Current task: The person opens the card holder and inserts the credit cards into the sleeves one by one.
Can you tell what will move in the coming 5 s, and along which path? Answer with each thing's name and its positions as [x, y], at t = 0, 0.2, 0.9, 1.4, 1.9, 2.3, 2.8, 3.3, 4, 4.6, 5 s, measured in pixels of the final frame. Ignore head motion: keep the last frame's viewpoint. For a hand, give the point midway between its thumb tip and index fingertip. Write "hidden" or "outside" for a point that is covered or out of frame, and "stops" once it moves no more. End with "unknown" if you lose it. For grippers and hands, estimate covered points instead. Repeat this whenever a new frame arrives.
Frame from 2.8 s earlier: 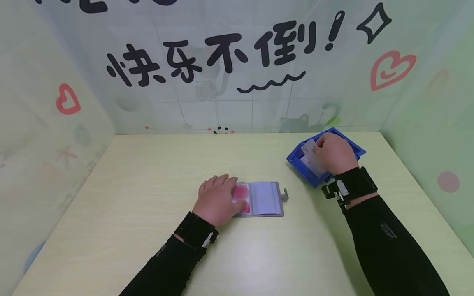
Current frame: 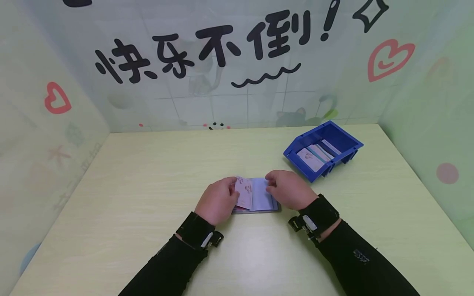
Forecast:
pale pink patterned card: [244, 193] [245, 193] [253, 194] [259, 194] [260, 195] [262, 194] [261, 193] [261, 193] [245, 193] [240, 198] [246, 197]
left hand: [234, 184] [236, 184] [244, 191] [248, 190] [249, 190] [248, 191] [248, 188] [237, 191] [236, 190] [233, 187] [237, 192]
right hand: [262, 182] [262, 182] [262, 181] [262, 181] [262, 177] [263, 175] [263, 174] [257, 177] [240, 185] [241, 192] [266, 167]

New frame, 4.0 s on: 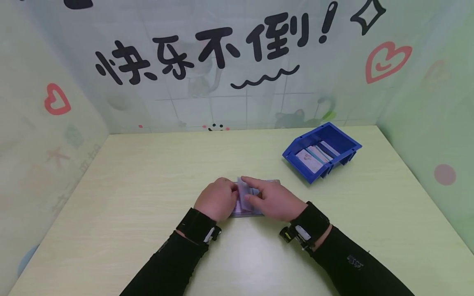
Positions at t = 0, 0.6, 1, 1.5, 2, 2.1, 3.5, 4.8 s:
pale pink patterned card: [310, 161] [310, 161] [310, 161] [310, 161] [299, 155] [300, 155] [304, 154] [261, 190]
right hand: [240, 186] [241, 193] [265, 168] [303, 155] [304, 160] [304, 159] [303, 149] [262, 176]

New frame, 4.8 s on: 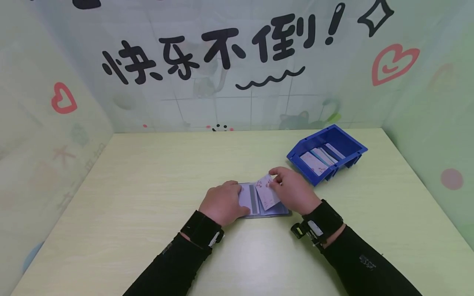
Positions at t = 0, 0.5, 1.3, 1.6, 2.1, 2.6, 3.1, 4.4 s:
pale pink patterned card: [267, 192] [265, 195] [259, 196] [254, 197] [250, 198] stops
left hand: [243, 199] [243, 199] [243, 199] [244, 199] [244, 199] [243, 199] [242, 198] [242, 187]
right hand: [266, 177] [264, 180] [260, 186] [259, 189] [253, 194] [250, 197] [250, 196] [312, 162]

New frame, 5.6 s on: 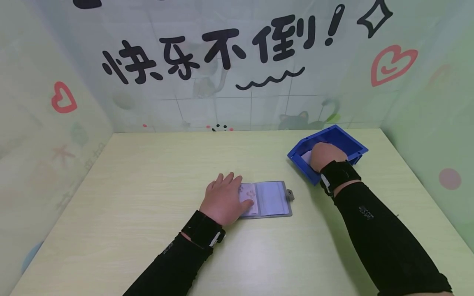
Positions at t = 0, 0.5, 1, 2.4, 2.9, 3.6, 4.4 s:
pale pink patterned card: [307, 157] [307, 157] [307, 156] [297, 152] [273, 170] [254, 185] [252, 196]
left hand: [243, 188] [243, 188] [243, 189] [243, 186] [246, 179] [243, 175] [243, 184]

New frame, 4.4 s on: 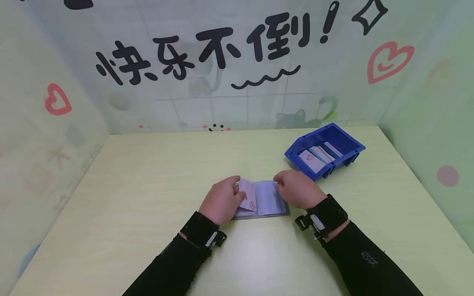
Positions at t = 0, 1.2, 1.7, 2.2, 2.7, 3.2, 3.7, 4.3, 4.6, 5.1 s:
pale pink patterned card: [248, 196] [257, 197] [261, 197] [266, 197] [269, 197] [270, 194] [269, 194] [268, 194] [269, 195] [263, 196]
left hand: [239, 184] [248, 193] [254, 193] [257, 190] [258, 189] [258, 189] [259, 189] [240, 192] stops
right hand: [270, 182] [271, 180] [271, 180] [271, 179] [270, 179] [270, 177] [268, 179] [269, 177] [263, 180] [254, 181]

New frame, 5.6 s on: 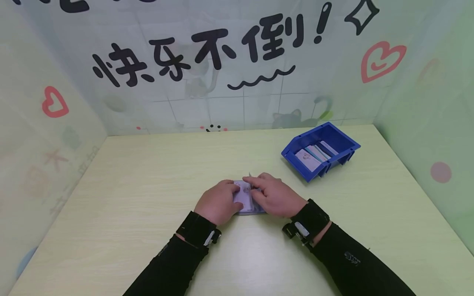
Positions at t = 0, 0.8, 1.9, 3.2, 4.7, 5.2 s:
pale pink patterned card: [308, 160] [308, 160] [308, 160] [301, 154] [309, 147] [275, 171]
right hand: [244, 183] [248, 187] [298, 150] [304, 160] [308, 143] [275, 162]

